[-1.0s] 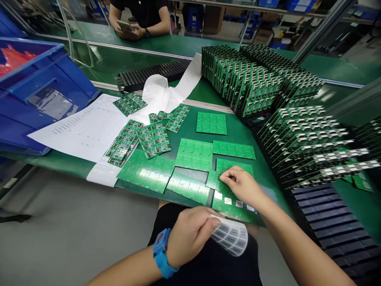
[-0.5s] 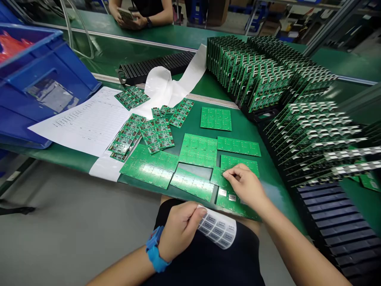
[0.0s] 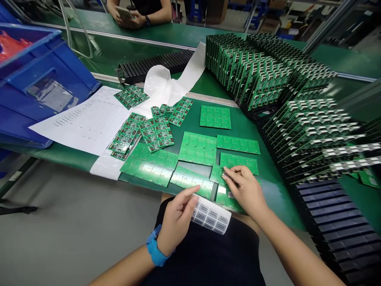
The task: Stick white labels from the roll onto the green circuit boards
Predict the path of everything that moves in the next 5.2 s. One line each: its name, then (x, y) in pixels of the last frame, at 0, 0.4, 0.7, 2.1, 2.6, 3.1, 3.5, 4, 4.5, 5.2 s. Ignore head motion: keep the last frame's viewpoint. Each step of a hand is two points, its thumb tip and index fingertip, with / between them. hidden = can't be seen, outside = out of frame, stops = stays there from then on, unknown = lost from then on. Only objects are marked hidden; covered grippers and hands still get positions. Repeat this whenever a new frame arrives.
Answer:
white label strip: (211, 215) (213, 204) (213, 206) (224, 219) (221, 210) (225, 201) (231, 212) (234, 208) (237, 208) (242, 198)
left hand: (195, 198)/(199, 187) (209, 198)/(201, 177) (208, 197)/(208, 191) (227, 203)/(225, 203) (214, 193)/(217, 193) (213, 183)/(218, 191) (222, 188)/(220, 200) (239, 180)/(233, 184) (240, 179)/(233, 183) (237, 182)/(240, 178)
right hand: (227, 177)/(223, 167) (227, 191)/(223, 181) (218, 198)/(219, 200) (228, 160)/(228, 150) (226, 154)/(220, 145) (221, 173)/(218, 170) (237, 156)/(240, 160) (234, 159)/(236, 160) (244, 158)/(238, 151) (246, 188)/(247, 191)

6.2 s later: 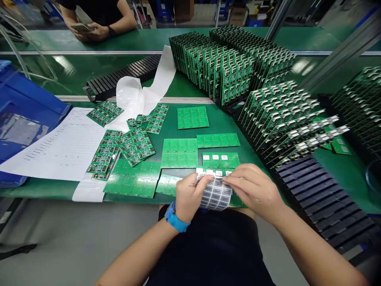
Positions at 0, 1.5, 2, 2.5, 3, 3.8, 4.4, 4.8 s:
white label strip: (215, 194) (213, 201) (212, 199) (215, 191) (213, 196) (212, 191) (196, 191) (193, 194)
left hand: (208, 175)/(208, 181) (229, 172)/(219, 173) (226, 175)/(216, 177) (218, 163)/(222, 162) (213, 166)/(210, 177) (206, 173)/(208, 180) (190, 178)/(182, 162) (188, 176)/(190, 172)
right hand: (231, 186)/(222, 185) (237, 143)/(231, 133) (232, 147)/(226, 139) (230, 153)/(226, 148) (224, 145)/(227, 149) (215, 145)/(211, 137) (213, 149)/(210, 144) (198, 178)/(198, 182)

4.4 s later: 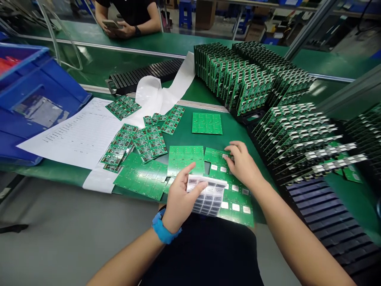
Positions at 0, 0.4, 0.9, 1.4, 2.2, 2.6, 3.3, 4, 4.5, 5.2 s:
white label strip: (208, 196) (207, 199) (207, 196) (208, 207) (202, 197) (198, 195) (192, 194) (193, 193) (188, 194) (193, 194)
left hand: (205, 182)/(196, 166) (203, 181)/(205, 176) (204, 175)/(200, 184) (225, 181)/(215, 183) (191, 179)/(195, 176) (190, 175)/(192, 173) (183, 173)/(186, 175) (188, 180)/(190, 176) stops
right hand: (227, 157)/(224, 152) (213, 184)/(213, 188) (221, 161)/(221, 164) (216, 154)/(218, 158) (208, 152)/(205, 147) (200, 162)/(198, 160) (188, 169)/(189, 169) (195, 167)/(197, 169) (196, 174)/(197, 171) (197, 150)/(194, 143)

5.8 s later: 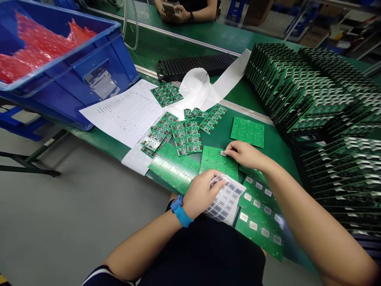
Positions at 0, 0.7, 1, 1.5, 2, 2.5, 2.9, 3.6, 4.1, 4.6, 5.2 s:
white label strip: (226, 200) (224, 201) (226, 206) (221, 206) (222, 207) (218, 203) (217, 206) (210, 206) (207, 204) (210, 211) (211, 220)
left hand: (224, 181)/(225, 178) (220, 177)/(219, 176) (217, 180)/(212, 187) (218, 182)/(216, 186) (220, 183)/(221, 177) (218, 182)/(217, 181) (220, 185)/(220, 186) (204, 190)/(201, 197) (197, 186)/(204, 179) (201, 191)/(203, 197) (198, 196)/(203, 201)
right hand: (225, 151)/(227, 155) (231, 171)/(230, 163) (234, 186)/(229, 180) (230, 190)/(231, 191) (233, 190)/(229, 182) (222, 151)/(223, 155) (215, 153)/(216, 154) (205, 151)/(204, 143) (203, 174)/(200, 170) (207, 190)/(203, 194) (207, 164)/(208, 168)

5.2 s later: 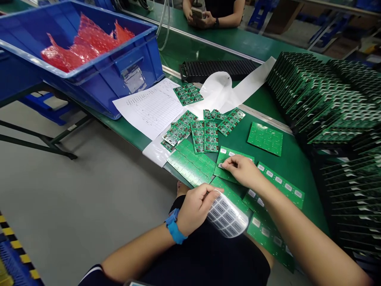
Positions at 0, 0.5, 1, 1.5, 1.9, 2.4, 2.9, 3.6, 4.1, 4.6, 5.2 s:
white label strip: (227, 216) (225, 218) (225, 219) (224, 212) (222, 208) (217, 206) (228, 214) (232, 211) (234, 212) (234, 219) (235, 218)
long green circuit board: (280, 184) (280, 184) (280, 184) (280, 184) (280, 184) (280, 184) (280, 184) (280, 184) (280, 184) (280, 184) (291, 187)
left hand: (216, 191)/(219, 197) (220, 197)/(222, 203) (220, 198)/(222, 204) (209, 194)/(215, 188) (213, 197)/(212, 182) (212, 193)/(211, 184) (221, 196)/(226, 198) (224, 195)/(228, 194) (232, 197)/(232, 199) (246, 206)/(237, 204) (245, 202)/(236, 203)
right hand: (224, 164)/(224, 168) (222, 165)/(223, 162) (227, 168)/(220, 162) (232, 165)/(228, 154) (231, 167)/(226, 158) (234, 178)/(232, 171) (234, 203)/(235, 208) (242, 201)/(239, 199) (249, 169)/(248, 175) (240, 169)/(240, 173) (250, 171)/(244, 162)

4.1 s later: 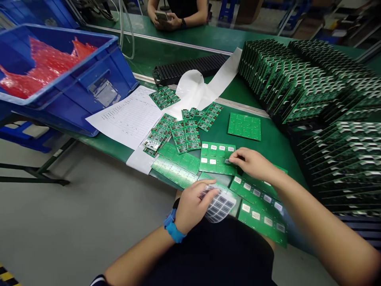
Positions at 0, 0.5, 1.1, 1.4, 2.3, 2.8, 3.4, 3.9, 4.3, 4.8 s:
white label strip: (220, 204) (222, 210) (223, 209) (223, 209) (215, 238) (213, 239) (214, 238) stops
long green circuit board: (264, 168) (264, 168) (269, 169) (274, 170) (286, 160) stops
short green circuit board: (218, 149) (218, 149) (218, 149) (218, 149) (223, 151) (223, 144) (222, 146) (223, 146) (229, 139) (229, 139)
short green circuit board: (218, 165) (218, 165) (218, 165) (218, 165) (226, 164) (222, 159) (221, 158) (223, 156) (226, 153) (226, 153)
short green circuit board: (217, 180) (217, 180) (217, 180) (223, 182) (230, 197) (224, 195) (226, 195) stops
left hand: (215, 190)/(217, 192) (231, 195)/(224, 196) (230, 192)/(223, 195) (229, 191)/(222, 196) (225, 231)/(215, 228) (222, 231)/(213, 229) (222, 230)/(215, 230) (225, 230)/(215, 227) (226, 231)/(217, 228) (226, 231)/(218, 228)
right hand: (230, 160)/(230, 165) (223, 162)/(225, 165) (233, 161)/(226, 154) (249, 161)/(246, 158) (243, 179)/(236, 164) (222, 168)/(217, 155) (222, 164)/(217, 156) (219, 160)/(214, 153) (239, 132)/(237, 122) (242, 134)/(240, 122)

